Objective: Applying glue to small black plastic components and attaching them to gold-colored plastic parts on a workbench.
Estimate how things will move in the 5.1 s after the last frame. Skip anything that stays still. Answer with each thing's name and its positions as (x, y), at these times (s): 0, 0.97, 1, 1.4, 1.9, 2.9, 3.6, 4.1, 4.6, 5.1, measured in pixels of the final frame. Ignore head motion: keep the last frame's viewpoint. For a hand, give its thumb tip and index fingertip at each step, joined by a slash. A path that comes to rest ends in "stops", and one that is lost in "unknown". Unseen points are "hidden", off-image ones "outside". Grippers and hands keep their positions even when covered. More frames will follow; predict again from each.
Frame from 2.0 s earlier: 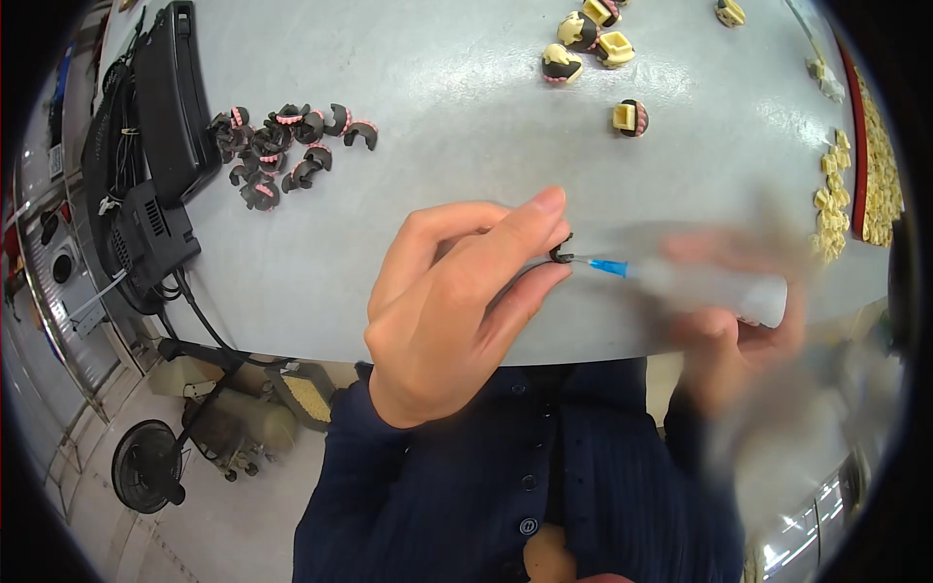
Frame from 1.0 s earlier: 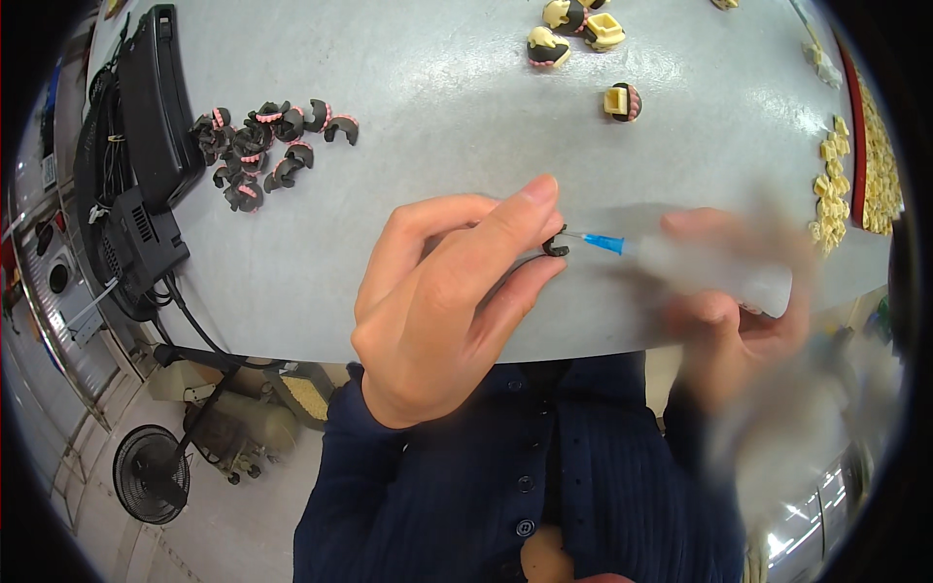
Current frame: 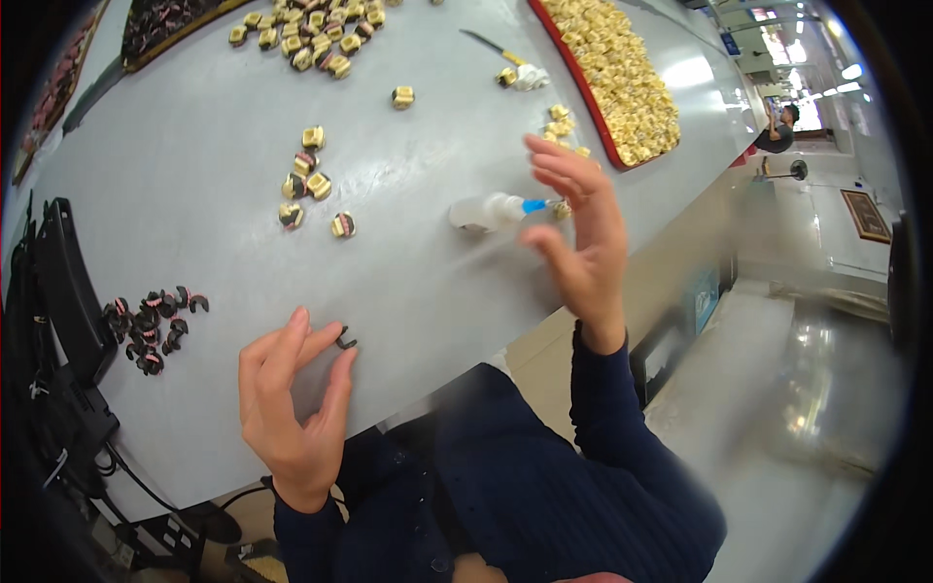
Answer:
black curved plastic piece: (344, 340) (343, 354) (342, 357) (350, 369) (363, 383) (364, 288) hidden hidden (337, 211) (337, 211)
gold plastic part: hidden (597, 178) (594, 184) (461, 353) (385, 362) (370, 298) hidden hidden (337, 208) (337, 208)
left hand: (341, 356)/(300, 307) (336, 367)/(291, 339) (336, 368)/(289, 343) (353, 366)/(300, 365) (369, 377)/(325, 376) (322, 382)/(278, 381) (160, 368)/(137, 348) (157, 375)/(142, 362) (159, 369)/(147, 380) (157, 378)/(149, 388)
right hand: (519, 213)/(548, 155) (582, 182)/(592, 165) (583, 193)/(594, 174) (471, 352)/(466, 314) (395, 359)/(371, 319) (376, 306)/(346, 279) (385, 221)/(362, 203) (364, 231)/(340, 164) (439, 287)/(429, 270) (542, 269)/(590, 251)

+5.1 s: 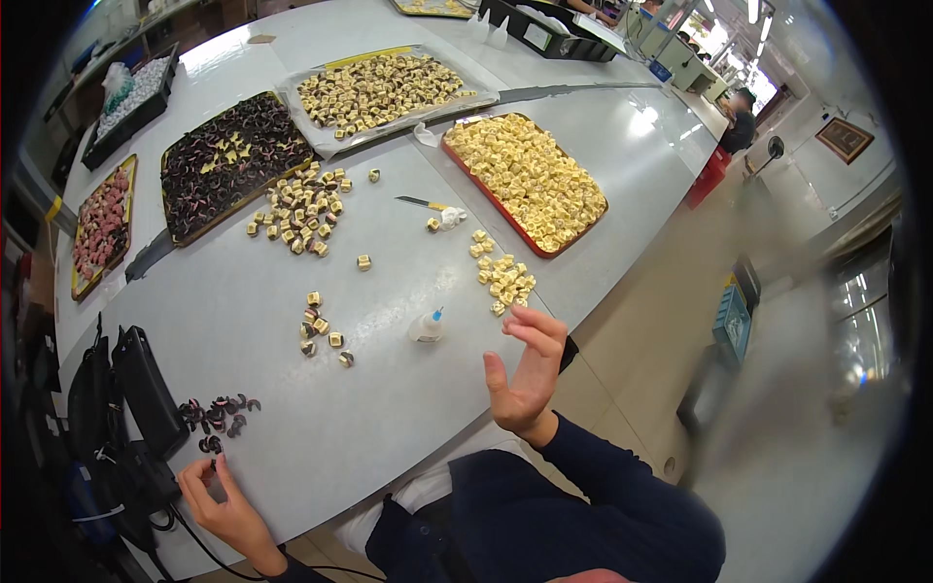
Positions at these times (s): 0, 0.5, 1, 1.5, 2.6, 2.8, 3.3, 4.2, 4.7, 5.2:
glue bottle with blue needle tip: (426, 328) (426, 328) (423, 328) (442, 317) (452, 323) (449, 324) (444, 323) (439, 323) (433, 328) (434, 317)
black curved plastic piece: (213, 462) (275, 451) (350, 432) hidden (360, 428) (361, 429) (360, 429) (360, 429) (362, 431) (361, 423)
left hand: (218, 461)/(211, 468) (356, 431)/(348, 426) (353, 450)/(345, 426) (361, 447)/(358, 428) (366, 443)/(348, 409) (367, 444)/(345, 405) stops
right hand: (487, 354)/(510, 330) (438, 359)/(466, 297) (430, 349)/(435, 312) (442, 329)/(439, 287) (465, 319)/(445, 309) (465, 314)/(442, 309) (471, 306)/(436, 307) (465, 305)/(433, 307) (459, 309)/(430, 310) (457, 302)/(428, 304)

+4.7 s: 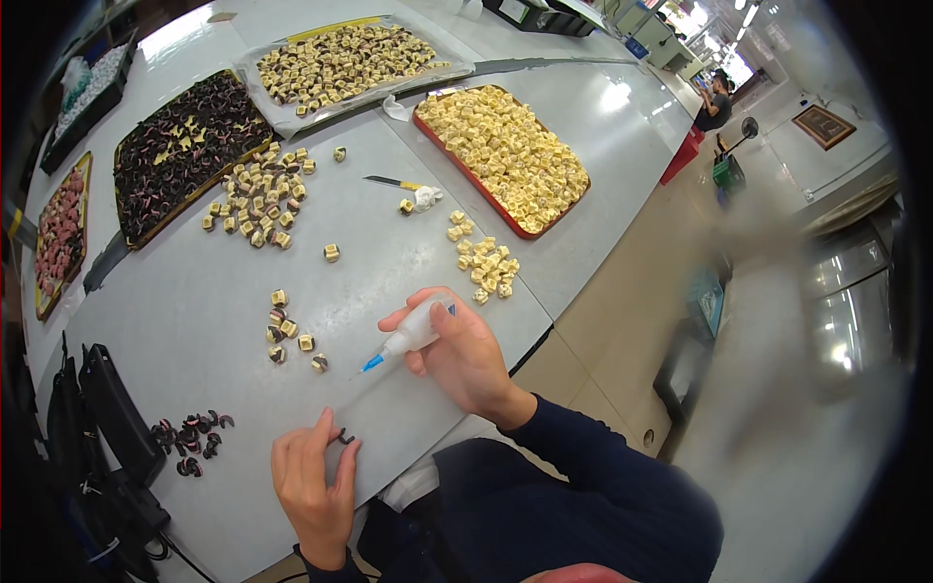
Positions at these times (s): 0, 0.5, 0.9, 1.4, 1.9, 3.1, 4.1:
glue bottle with blue needle tip: (417, 328) (419, 318) (442, 327) (418, 323) (420, 331) (399, 374) (390, 380)
left hand: (350, 450)/(326, 413) (348, 445)/(324, 407) (372, 448)/(351, 417) (344, 447)/(319, 409) (346, 447)/(319, 411) (352, 446)/(330, 409) (355, 449)/(330, 412)
right hand: (441, 301)/(408, 302) (439, 293)/(406, 295) (473, 302)/(443, 299) (437, 298)/(405, 300) (426, 317)/(408, 309) (388, 370)/(389, 345) (386, 375)/(388, 348)

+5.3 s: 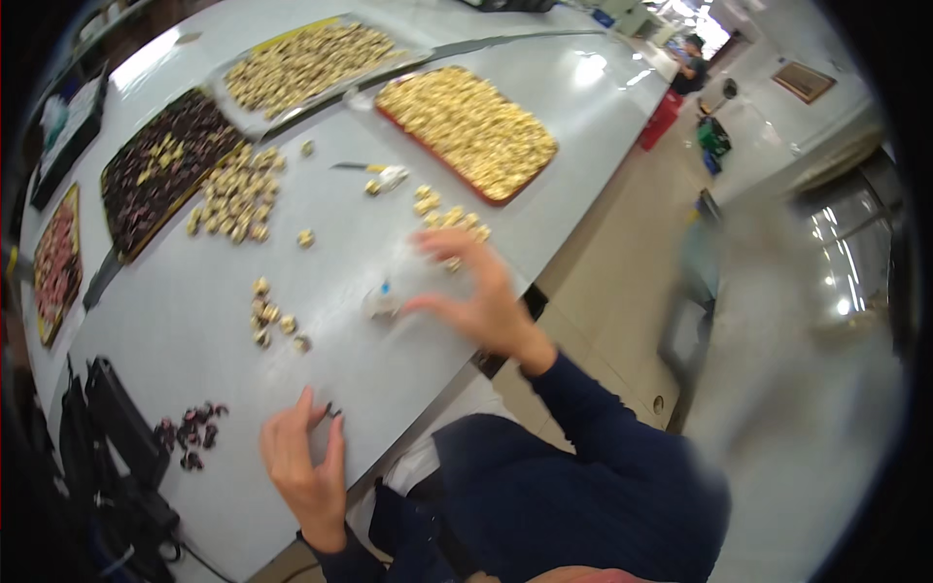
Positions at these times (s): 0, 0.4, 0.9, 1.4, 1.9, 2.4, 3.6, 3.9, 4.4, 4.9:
black curved plastic piece: (331, 411) (333, 406) (332, 415) (343, 414) (342, 419) (337, 424) (350, 339) (360, 315) (338, 320) (311, 256)
gold plastic part: hidden (486, 229) (488, 239) (379, 373) (356, 397) (346, 411) (351, 347) (361, 319) (337, 326) (311, 255)
black curved plastic piece: (185, 463) (185, 463) (185, 463) (185, 463) (185, 463) (185, 463) (185, 463) (185, 463) (191, 462) (230, 478)
left hand: (331, 427)/(306, 392) (334, 422)/(311, 384) (330, 431)/(305, 393) (342, 424)/(292, 401) (346, 427)/(290, 415) (339, 429)/(294, 424) (259, 460)/(240, 451) (195, 480)/(178, 464) (197, 473)/(183, 459) (240, 484)/(215, 468)
right hand: (414, 297)/(427, 249) (494, 234)/(492, 219) (493, 249)/(491, 232) (382, 383)/(373, 362) (359, 401)/(347, 373) (344, 410)/(338, 387) (343, 364)/(321, 348) (353, 331)/(335, 328) (336, 339)/(306, 326) (433, 321)/(450, 280)

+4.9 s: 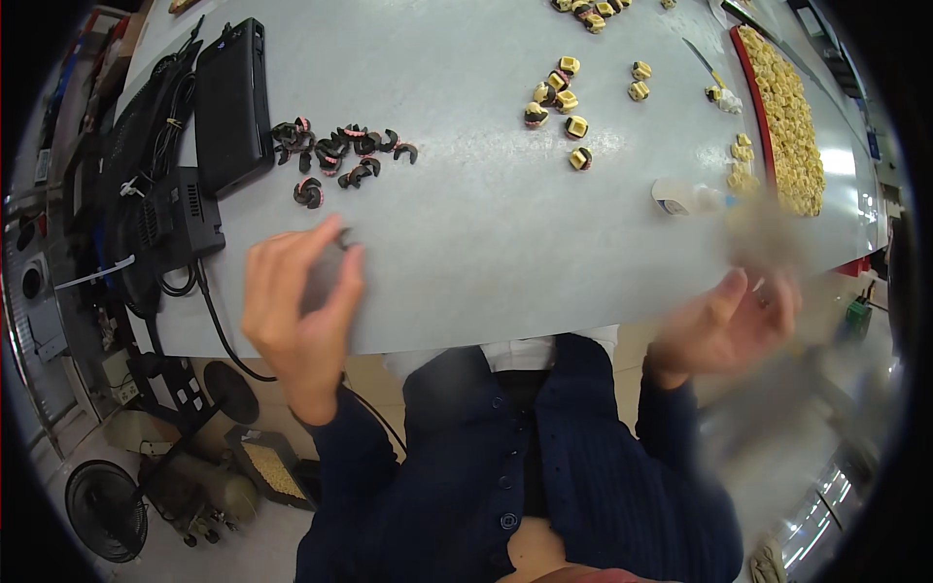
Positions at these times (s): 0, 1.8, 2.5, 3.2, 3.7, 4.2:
glue bottle with blue needle tip: (685, 198) (631, 244) (630, 239) (640, 235) (716, 188) (704, 199)
black curved plastic piece: (344, 239) (512, 245) stops
left hand: (345, 250)/(334, 216) (488, 260)/(508, 210) (491, 259)/(509, 211) (489, 259)/(507, 211) (483, 262)/(505, 218) (478, 262)/(501, 215)
right hand: (713, 265)/(768, 256) (641, 237)/(635, 208) (637, 234)/(633, 205) (652, 231)/(642, 203) (698, 194)/(739, 176) (684, 211)/(720, 194)

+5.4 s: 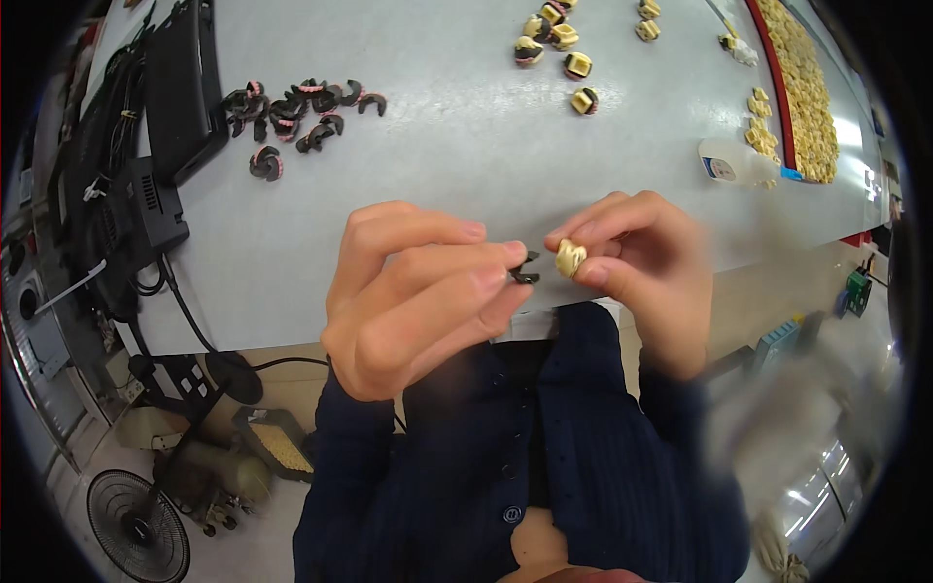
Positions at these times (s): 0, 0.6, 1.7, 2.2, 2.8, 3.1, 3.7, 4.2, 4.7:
glue bottle with blue needle tip: (735, 163) (735, 163) (735, 163) (735, 163) (735, 163) (735, 163) (715, 154) (738, 185) (681, 211)
black curved plastic piece: (523, 268) (528, 264) hidden (652, 117) (630, 115) (628, 99) stops
gold plastic part: (570, 258) (537, 271) hidden (653, 121) (639, 104) (630, 95) stops
black curved plastic piece: (259, 165) (259, 165) (259, 165) (267, 162) (302, 215) (349, 215) (453, 219) (535, 227) (528, 211)
left hand: (524, 287)/(491, 248) (521, 283)/(501, 252) (286, 181)/(260, 154) (276, 179)/(261, 158) (294, 221)/(286, 192) (480, 242)/(502, 212) (501, 232)/(513, 203) (512, 235)/(528, 179) (512, 237)/(523, 166)
right hand: (575, 269)/(580, 231) (557, 290)/(544, 238) (653, 139)/(649, 131) (637, 130)/(634, 101) (614, 133)/(611, 82) (704, 185)/(724, 154) (701, 171)/(727, 143) (741, 195)/(738, 155) (696, 211)/(686, 177)

